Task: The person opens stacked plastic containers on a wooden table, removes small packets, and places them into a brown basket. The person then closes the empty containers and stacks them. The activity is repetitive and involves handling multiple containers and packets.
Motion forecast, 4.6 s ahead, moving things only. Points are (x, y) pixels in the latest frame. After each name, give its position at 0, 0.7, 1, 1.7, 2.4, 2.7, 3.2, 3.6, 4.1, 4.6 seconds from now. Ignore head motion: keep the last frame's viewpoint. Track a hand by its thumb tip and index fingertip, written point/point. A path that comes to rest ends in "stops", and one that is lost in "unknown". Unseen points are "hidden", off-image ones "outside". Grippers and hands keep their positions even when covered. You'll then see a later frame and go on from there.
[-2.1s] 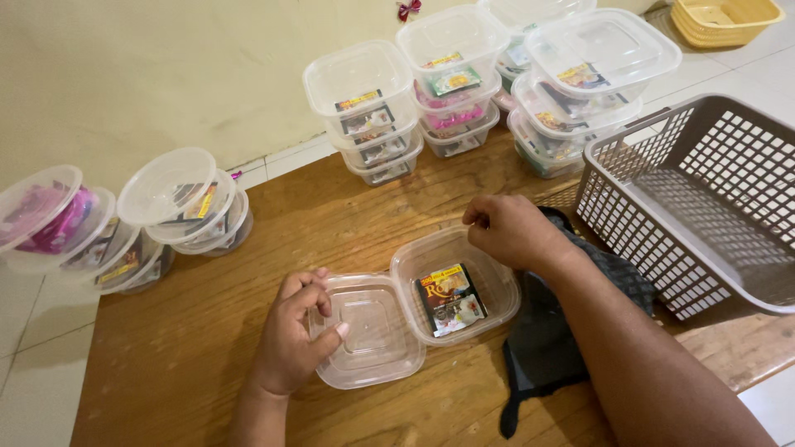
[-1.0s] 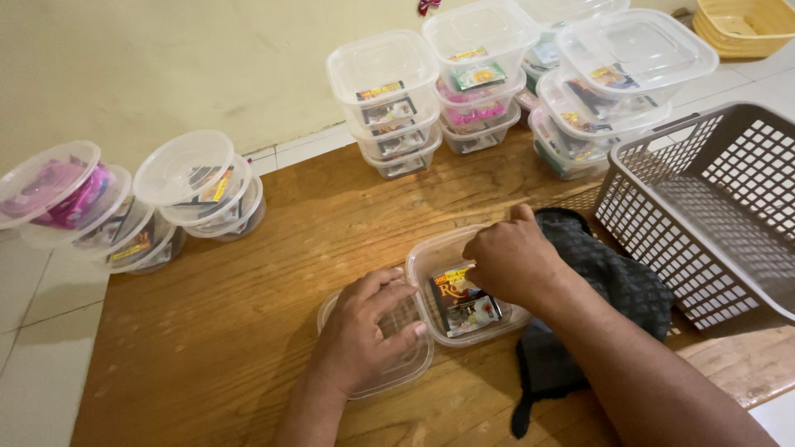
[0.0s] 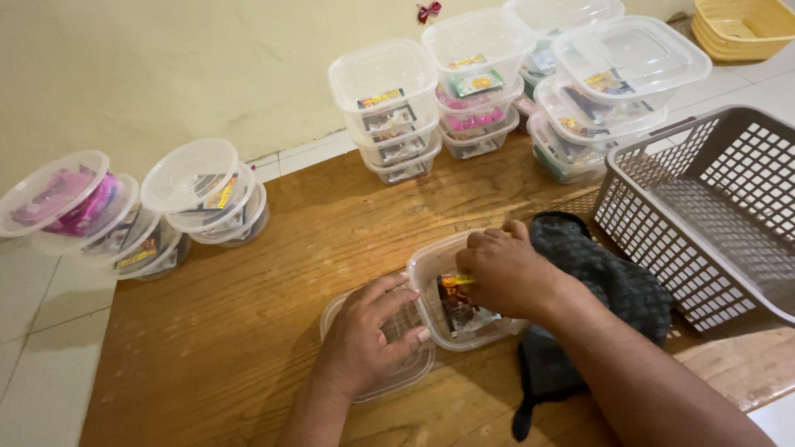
black and yellow sachet: (467, 303) (455, 282) (443, 272) (439, 275) (445, 255) (467, 241) (614, 184) (693, 178) (650, 213) (652, 219)
left hand: (427, 335)/(414, 294) (436, 291)/(425, 296) (431, 285)/(424, 281) (424, 279)/(422, 275) (423, 251)/(424, 255) (444, 239)/(444, 246) (552, 210)/(535, 199) (605, 223)/(624, 189) (590, 224)/(648, 192) (586, 230)/(650, 191)
right hand: (470, 293)/(464, 275) (470, 293)/(466, 272) (469, 287)/(474, 275) (463, 280)/(460, 275) (464, 247)/(460, 247) (489, 230)/(484, 224) (649, 176)/(642, 163) (716, 166)/(715, 157) (653, 208)/(645, 205) (661, 215)/(652, 206)

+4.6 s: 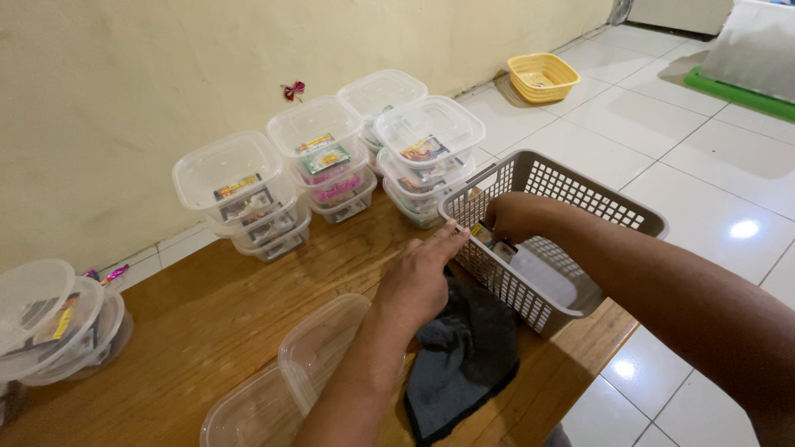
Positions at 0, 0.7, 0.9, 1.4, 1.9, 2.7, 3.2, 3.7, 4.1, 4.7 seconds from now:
small clear plastic container: (334, 350) (334, 350) (334, 350) (334, 350) (337, 371) (308, 324) (307, 316) stops
small clear plastic lid: (256, 417) (256, 417) (256, 417) (256, 417) outside (222, 399) (215, 378) (220, 376) stops
black and yellow sachet: (493, 245) (495, 248) (495, 247) (478, 254) stops
left hand: (427, 273)/(466, 232) (428, 269)/(464, 230) (427, 269)/(465, 230) (409, 281)/(440, 246) (290, 398)/(286, 382) (261, 431)/(248, 396) (255, 408)/(248, 380) (259, 409)/(253, 381) (259, 409)/(245, 376) (379, 233)/(369, 214)
right hand: (497, 240)/(491, 233) (493, 250)/(492, 242) (495, 251)/(491, 239) (485, 220)/(485, 208) (402, 380)/(391, 356) (364, 347)/(361, 333) (363, 339)/(355, 322) (360, 336)/(354, 319) (362, 338)/(350, 312) (448, 167)/(454, 161)

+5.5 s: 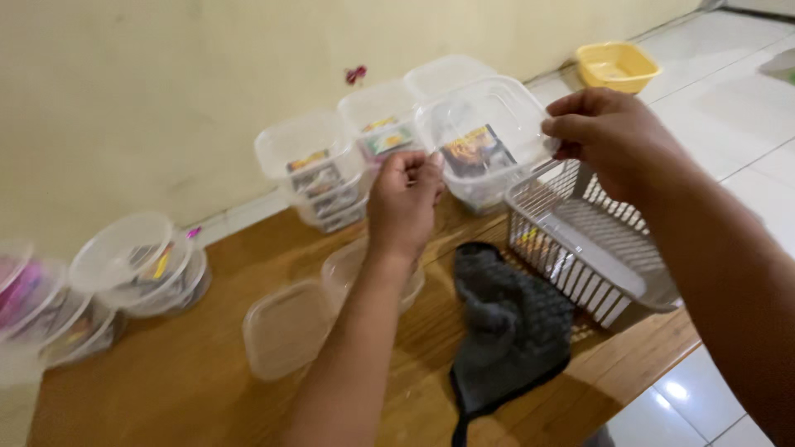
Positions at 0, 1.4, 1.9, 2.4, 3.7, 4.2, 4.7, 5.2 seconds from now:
larger clear plastic container: (482, 144) (367, 416) (368, 411) (368, 411) (362, 407) (363, 402) stops
larger clear plastic lid: (484, 128) (366, 409) (367, 404) (366, 405) (359, 401) (360, 396) stops
black and yellow sachet: (478, 153) (369, 419) (371, 412) (371, 411) (371, 413) (373, 409) stops
left hand: (443, 160)/(437, 159) (374, 369)/(344, 343) (394, 372)/(351, 343) (391, 367)/(352, 340) (394, 344)/(358, 325) (397, 345)/(361, 322) (386, 335)/(364, 323) (380, 335)/(362, 325)
right hand: (552, 123)/(551, 121) (393, 339)/(388, 354) (400, 375)/(376, 369) (397, 379)/(378, 376) (395, 370)/(374, 358) (401, 370)/(383, 367) (400, 343)/(385, 354) (399, 340)/(383, 350)

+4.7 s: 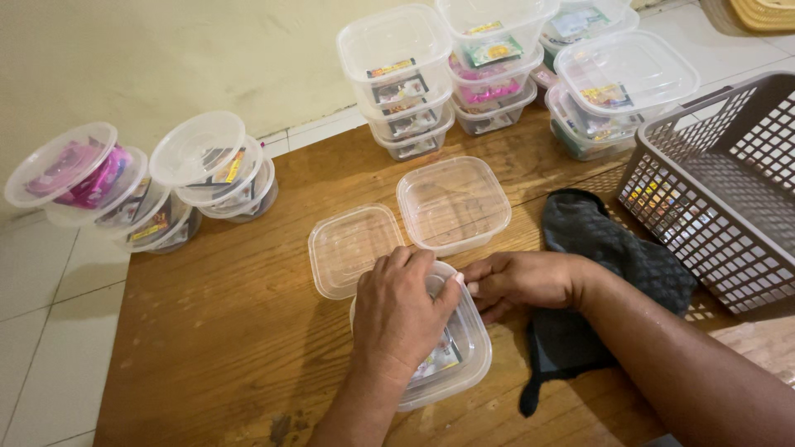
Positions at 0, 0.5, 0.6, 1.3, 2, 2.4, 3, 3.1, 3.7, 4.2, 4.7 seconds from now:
larger clear plastic container: (425, 340) (422, 340) (422, 340) (421, 339) (423, 335) (422, 336) (424, 333) (424, 333) (422, 333) (424, 333) (431, 325)
larger clear plastic lid: (422, 334) (420, 334) (419, 334) (419, 333) (418, 329) (417, 330) (419, 328) (420, 328) (419, 327) (412, 325) (326, 326)
black and yellow sachet: (435, 349) (434, 349) (434, 349) (433, 348) (428, 346) (428, 346) hidden hidden hidden hidden (430, 334)
left hand: (459, 278)/(433, 262) (451, 277)/(430, 263) (449, 279)/(430, 263) (444, 275)/(426, 262) (430, 267)/(420, 270) (442, 266)/(421, 265) (511, 398)/(465, 252) (501, 393)/(464, 263) (490, 379)/(458, 274) (472, 364)/(440, 254) (342, 360)/(331, 240)
right hand: (467, 288)/(446, 297) (467, 285)/(445, 293) (467, 285)/(445, 293) (466, 290)/(443, 297) (462, 307)/(446, 301) (465, 315)/(443, 302) (468, 316)/(451, 311) (470, 313)/(448, 305) (476, 327)/(453, 319) (476, 322)/(444, 309) (484, 310)/(441, 288)

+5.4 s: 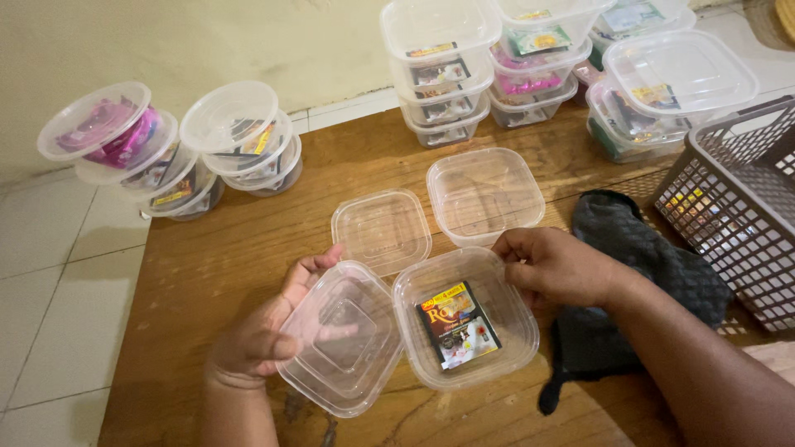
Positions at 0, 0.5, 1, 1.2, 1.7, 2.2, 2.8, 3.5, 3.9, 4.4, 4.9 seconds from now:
larger clear plastic container: (465, 318) (471, 315) (477, 309) (478, 309) (479, 308) (482, 310) (477, 315) (477, 316) (475, 317) (479, 311) (479, 311)
larger clear plastic lid: (342, 338) (336, 363) (357, 353) (359, 357) (374, 353) (361, 348) stops
black and yellow sachet: (458, 327) (464, 323) (469, 317) (469, 317) (469, 317) (468, 321) (468, 321) (467, 330) (457, 315) (463, 286) (456, 263)
left hand: (286, 344)/(335, 254) (332, 318)/(326, 296) (328, 316)/(306, 310) (329, 321)/(305, 316) (342, 315)/(317, 310) (358, 314)/(340, 305) (424, 310)/(412, 270) (423, 311)/(410, 272) (417, 306)/(410, 263) (438, 305)/(429, 285) (445, 262)/(442, 259)
right hand: (507, 275)/(492, 271) (507, 263)/(513, 267) (511, 254)/(519, 259) (511, 254)/(521, 257) (507, 258)/(517, 240) (514, 262)/(500, 246) (476, 333)/(458, 292) (479, 326)/(476, 304) (483, 316)/(466, 298) (482, 302)/(478, 295) (483, 270)/(494, 273)

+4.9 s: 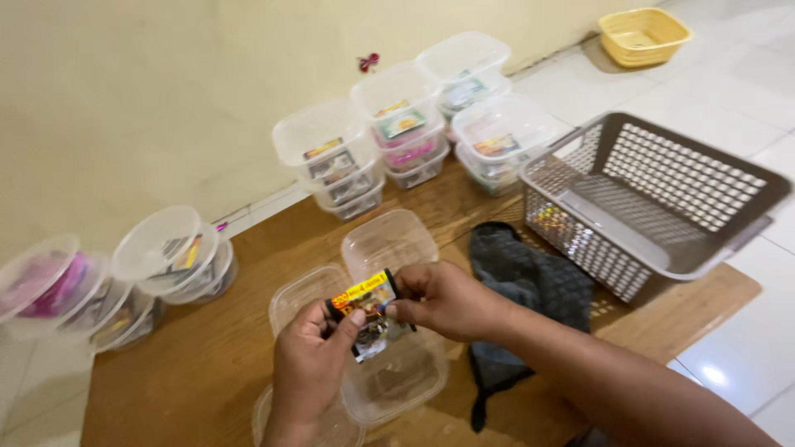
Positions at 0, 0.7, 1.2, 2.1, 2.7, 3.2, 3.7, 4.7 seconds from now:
larger clear plastic container: (393, 368) (393, 368) (393, 368) (393, 368) (393, 368) (393, 368) (396, 357) (398, 345)
black and yellow sachet: (371, 314) (565, 181) (576, 192) (573, 213) (580, 215) (555, 222) stops
left hand: (359, 316)/(359, 314) (521, 206)/(507, 193) (557, 207)/(548, 187) (559, 208)/(548, 189) (557, 217)/(551, 188) (433, 291)/(433, 268) (285, 413)/(255, 420) (267, 404)/(262, 403)
right hand: (394, 314)/(404, 314) (580, 173)/(569, 169) (590, 189)/(592, 190) (575, 214)/(584, 217) (578, 219)/(585, 205) (538, 194)/(548, 179) (440, 314)/(469, 314) (443, 305)/(450, 314)

